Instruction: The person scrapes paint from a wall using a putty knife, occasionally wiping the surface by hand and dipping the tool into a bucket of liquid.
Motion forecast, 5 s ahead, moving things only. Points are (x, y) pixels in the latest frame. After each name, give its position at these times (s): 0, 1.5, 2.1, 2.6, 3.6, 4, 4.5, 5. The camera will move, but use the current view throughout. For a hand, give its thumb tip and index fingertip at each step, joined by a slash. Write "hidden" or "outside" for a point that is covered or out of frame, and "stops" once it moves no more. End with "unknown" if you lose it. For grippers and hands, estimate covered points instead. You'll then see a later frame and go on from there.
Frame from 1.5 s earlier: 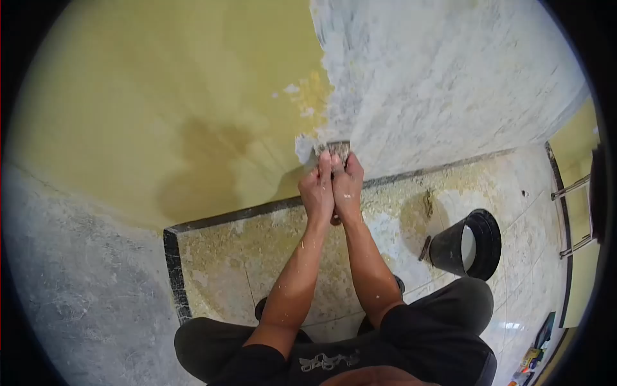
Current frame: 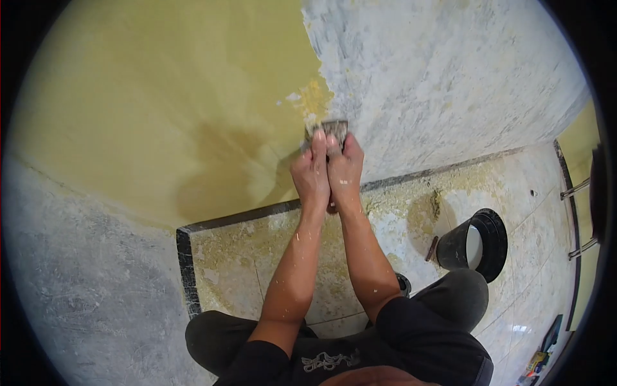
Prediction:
putty knife with wooden handle: (329, 154) (334, 139) (328, 144) (322, 126) (327, 160) (327, 157) (331, 166) (329, 143)
left hand: (318, 136)/(326, 163) (319, 116)/(337, 147) (318, 125)/(326, 150) (310, 111)/(322, 137) (321, 142)/(323, 162) (319, 137)/(324, 157) (324, 142)/(330, 165) (321, 132)/(328, 153)
right hand: (332, 141)/(330, 143) (335, 120)/(330, 123) (329, 127)/(325, 129) (323, 117)/(321, 120) (327, 142)/(325, 142) (329, 137)/(326, 138) (333, 149)/(329, 148) (330, 136)/(328, 137)

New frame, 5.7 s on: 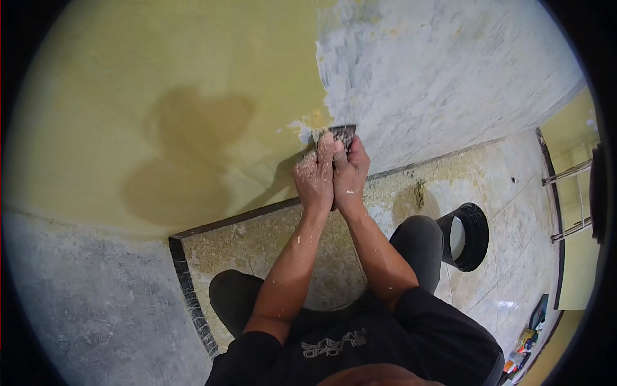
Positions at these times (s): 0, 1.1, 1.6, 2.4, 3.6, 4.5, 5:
putty knife with wooden handle: (334, 157) (340, 133) (348, 138) (331, 133) (336, 138) (327, 149) (334, 165)
left hand: (328, 147)/(326, 169) (328, 114)/(334, 138) (325, 116)/(340, 132) (304, 112)/(330, 128) (323, 127)/(332, 147) (314, 123)/(322, 146) (326, 134)/(324, 160)
right hand: (336, 142)/(332, 143) (344, 116)/(342, 116) (347, 119)/(345, 120) (331, 107)/(330, 108) (340, 124)/(333, 128) (329, 122)/(320, 124) (339, 138)/(328, 144)

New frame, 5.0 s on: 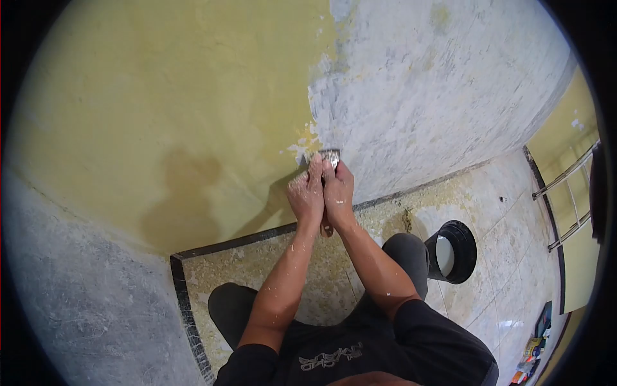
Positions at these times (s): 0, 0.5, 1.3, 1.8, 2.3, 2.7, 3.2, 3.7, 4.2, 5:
putty knife with wooden handle: (323, 181) (319, 163) (322, 149) (321, 166) (362, 159) (456, 243) (446, 247) (446, 177) (358, 155) (346, 151)
left hand: (316, 156)/(316, 178) (312, 133)/(309, 157) (314, 114)/(304, 140) (307, 137)/(309, 156) (322, 171)/(306, 181) (322, 136)/(317, 107) (341, 248)/(341, 238) (408, 174)/(406, 163) (334, 154)/(354, 150) (317, 148)/(338, 143)
right hand: (326, 160)/(318, 166) (322, 137)/(315, 141) (323, 118)/(319, 124) (321, 139)/(315, 144) (358, 165)/(359, 155) (456, 246)/(458, 251) (450, 251)/(450, 252) (439, 170)/(439, 172) (345, 147)/(362, 150) (324, 145)/(345, 145)

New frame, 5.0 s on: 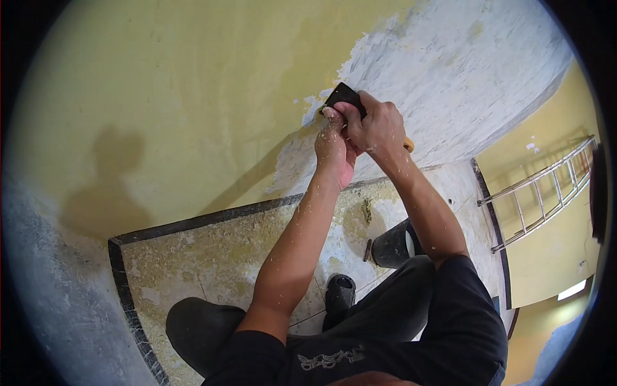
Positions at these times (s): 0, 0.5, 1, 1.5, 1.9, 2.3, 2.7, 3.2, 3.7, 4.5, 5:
putty knife with wooden handle: (362, 118) (346, 143) (318, 162) (317, 157) (326, 158) (336, 137) (342, 132) (357, 133) (349, 114) (332, 145) (336, 144)
left hand: (331, 109)/(351, 109) (318, 135)/(335, 133) (308, 148)/(314, 154) (310, 141)/(312, 144) (320, 137)/(318, 145) (336, 117)/(326, 134) (334, 107)/(337, 125) (343, 118)/(360, 141) (332, 100)/(355, 114) (323, 124)/(325, 138) (328, 121)/(329, 137)
right hand: (343, 106)/(361, 112) (330, 133)/(348, 138) (317, 147)/(311, 152) (317, 136)/(313, 145) (326, 135)/(319, 146) (341, 112)/(333, 129) (344, 104)/(334, 115) (357, 120)/(354, 126) (351, 97)/(351, 106) (330, 124)/(323, 133) (335, 123)/(327, 130)

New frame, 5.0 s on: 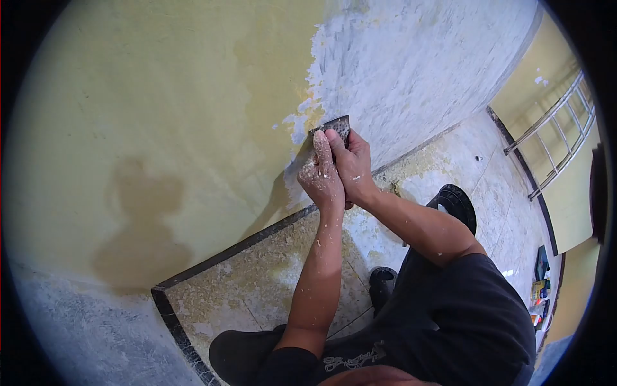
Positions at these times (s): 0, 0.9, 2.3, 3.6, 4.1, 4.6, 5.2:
putty knife with wooden handle: (336, 152) (346, 143) (355, 125) (345, 118) (370, 120) (391, 148) (431, 131)
left hand: (319, 131)/(328, 144) (333, 121)/(338, 139) (325, 116)/(350, 121) (312, 115)/(331, 104) (325, 117)/(345, 109) (350, 129)/(351, 130) (365, 145)/(360, 146)
right hand: (327, 130)/(322, 139) (340, 119)/(332, 132) (342, 111)/(343, 114) (328, 104)/(343, 111) (344, 109)/(362, 107) (387, 159)/(382, 129) (436, 123)/(423, 112)

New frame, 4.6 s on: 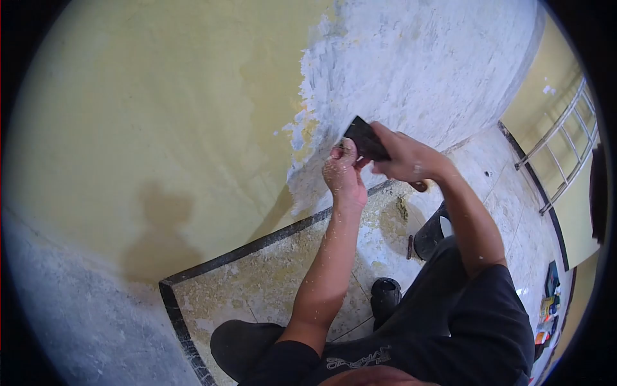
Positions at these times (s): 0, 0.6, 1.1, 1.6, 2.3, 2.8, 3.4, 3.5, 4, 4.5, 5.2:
putty knife with wooden handle: (380, 153) (399, 130) (381, 119) (367, 129) (360, 126) (369, 119) (362, 119) (371, 118) (353, 129) (378, 124) (366, 116)
left hand: (343, 138)/(345, 139) (356, 151)/(352, 152) (287, 132)/(281, 111) (285, 117)/(278, 88) (281, 112)/(275, 88) (282, 110)/(275, 86) (282, 113)/(275, 89) (281, 111)/(273, 87) (282, 113)/(275, 90) (280, 119)/(277, 89) (273, 116)/(277, 89)
right hand: (375, 163)/(370, 136) (400, 122)/(392, 114) (372, 97)/(378, 115) (364, 124)/(369, 127) (388, 115)/(386, 128) (407, 115)/(398, 123) (394, 108)/(391, 123) (411, 125)/(399, 133) (407, 147)/(376, 131) (441, 79)/(402, 101) (421, 99)/(394, 121)

